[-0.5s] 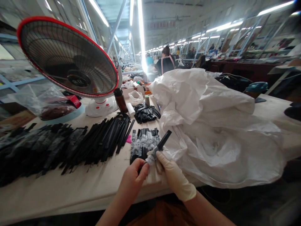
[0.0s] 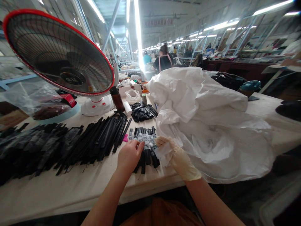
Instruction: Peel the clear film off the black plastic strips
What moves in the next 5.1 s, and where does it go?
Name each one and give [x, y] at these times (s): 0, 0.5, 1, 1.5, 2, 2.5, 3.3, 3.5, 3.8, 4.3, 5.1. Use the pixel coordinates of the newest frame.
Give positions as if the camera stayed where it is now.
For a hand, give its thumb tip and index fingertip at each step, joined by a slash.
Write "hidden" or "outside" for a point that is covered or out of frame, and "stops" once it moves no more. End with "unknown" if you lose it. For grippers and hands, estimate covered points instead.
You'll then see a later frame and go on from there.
bunch of black plastic strips: hidden hidden [122, 128] [134, 156] [138, 160] [138, 157] [143, 142] [148, 145] [145, 153] [143, 163] [141, 169]
small piece of translucent film: [163, 151] [165, 146] [159, 146] [167, 143] [170, 139] [160, 155] [167, 152] [164, 150] [160, 152] [171, 142] [174, 140]
left hand: [146, 143]/[144, 148] [133, 137]/[133, 140] [125, 132]/[123, 131] [130, 165]/[133, 169] [136, 168]/[136, 175] [142, 167]/[138, 171] [148, 141]/[147, 145] [154, 146]/[153, 150] [153, 151]/[152, 154] [140, 174]/[141, 171] [135, 178]/[137, 175]
right hand: [169, 136]/[161, 138] [161, 141]/[163, 152] [160, 141]/[159, 145] [170, 131]/[169, 138] [156, 144]/[156, 149] [155, 146]/[153, 155] [171, 136]/[163, 137] [170, 135]/[161, 135] [161, 147]/[161, 153] [171, 135]/[172, 144] [169, 141]/[169, 150]

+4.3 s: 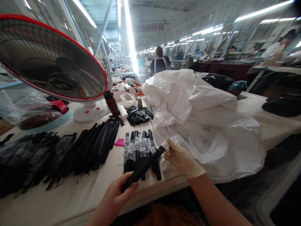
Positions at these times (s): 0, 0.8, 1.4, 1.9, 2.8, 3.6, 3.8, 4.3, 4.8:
bunch of black plastic strips: [140, 171] [138, 176] [143, 170] [144, 167] [135, 148] [149, 161] [153, 160] [147, 151] [148, 152]
small piece of translucent film: [167, 146] [170, 144] [160, 160] [173, 138] hidden hidden hidden hidden hidden
small piece of translucent film: hidden hidden hidden hidden [185, 150] [181, 154] [167, 166] [161, 154] [157, 156]
left hand: [138, 183]/[139, 179] [132, 187]/[135, 184] [140, 177]/[142, 165] [141, 171]/[140, 175] [139, 148]/[141, 148] [158, 158]/[159, 160] [163, 153]/[164, 156] [156, 149]/[155, 145] [154, 150]/[158, 148]
right hand: [167, 139]/[169, 147] [165, 145]/[166, 155] [149, 161]/[150, 170] [159, 148]/[150, 157] [191, 148]/[183, 147] [183, 153]/[182, 154] [164, 162]/[163, 161] [164, 149]/[160, 154] [151, 160]/[155, 163]

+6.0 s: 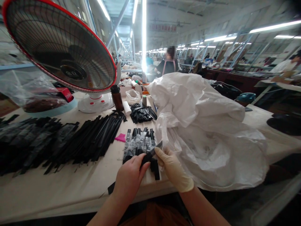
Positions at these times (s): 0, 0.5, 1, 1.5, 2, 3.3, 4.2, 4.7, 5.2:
bunch of black plastic strips: [140, 163] [142, 160] [144, 160] [131, 147] [132, 152] hidden hidden hidden hidden
bunch of black plastic strips: hidden hidden hidden hidden hidden [113, 128] [134, 169] [134, 168] [139, 165]
small piece of translucent film: [163, 141] [157, 136] [154, 160] [164, 154] [154, 153] [155, 153] [163, 146] [157, 141] [170, 137]
left hand: [144, 164]/[143, 157] [138, 166]/[138, 154] [139, 166]/[138, 155] [129, 155]/[131, 150] [136, 151]/[138, 151] [120, 139]/[119, 139] [136, 174]/[135, 176] [141, 171]/[138, 171] [136, 172]/[132, 175]
right hand: [158, 147]/[159, 151] [159, 145]/[158, 154] [159, 145]/[159, 153] [163, 144]/[162, 146] [160, 143]/[154, 143] [153, 146]/[154, 157] [165, 138]/[165, 146] [146, 159]/[144, 160] [155, 145]/[148, 152]

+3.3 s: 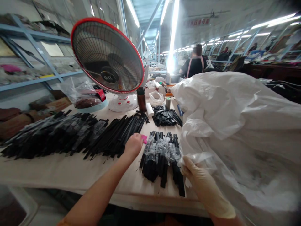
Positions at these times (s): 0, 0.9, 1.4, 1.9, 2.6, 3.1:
bunch of black plastic strips: [139, 127] [161, 177] [161, 176] [168, 174] [137, 155] [142, 151]
small piece of translucent film: [184, 164] [197, 159] [190, 152] [210, 151] hidden hidden
left hand: [145, 140]/[144, 139] [165, 184]/[162, 185] [169, 181]/[165, 180] [164, 181]/[159, 183] [143, 158]/[144, 154] [149, 150]/[147, 149]
right hand: [183, 156]/[183, 168] [202, 150]/[199, 159] [176, 170]/[172, 170] [189, 157]/[177, 162] [210, 163]/[194, 157] [246, 162]/[247, 160]

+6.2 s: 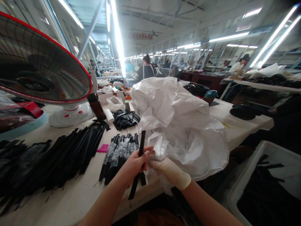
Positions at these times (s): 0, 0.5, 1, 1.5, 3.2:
bunch of black plastic strips: [140, 160] [126, 153] [121, 159] [115, 149] [139, 138]
large piece of translucent film: [159, 154] [150, 162] [153, 160] [144, 166] [157, 152]
left hand: [151, 151]/[152, 148] [133, 135]/[133, 132] [134, 142]/[135, 138] [130, 140]/[126, 141] [155, 136]/[152, 137]

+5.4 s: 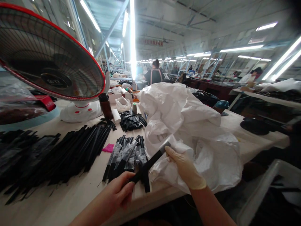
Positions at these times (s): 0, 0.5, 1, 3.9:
large piece of translucent film: hidden [147, 182] [157, 176] [157, 170]
left hand: [141, 179]/[141, 178] [137, 177]/[138, 182] [140, 179]/[139, 185] [134, 193]/[130, 202]

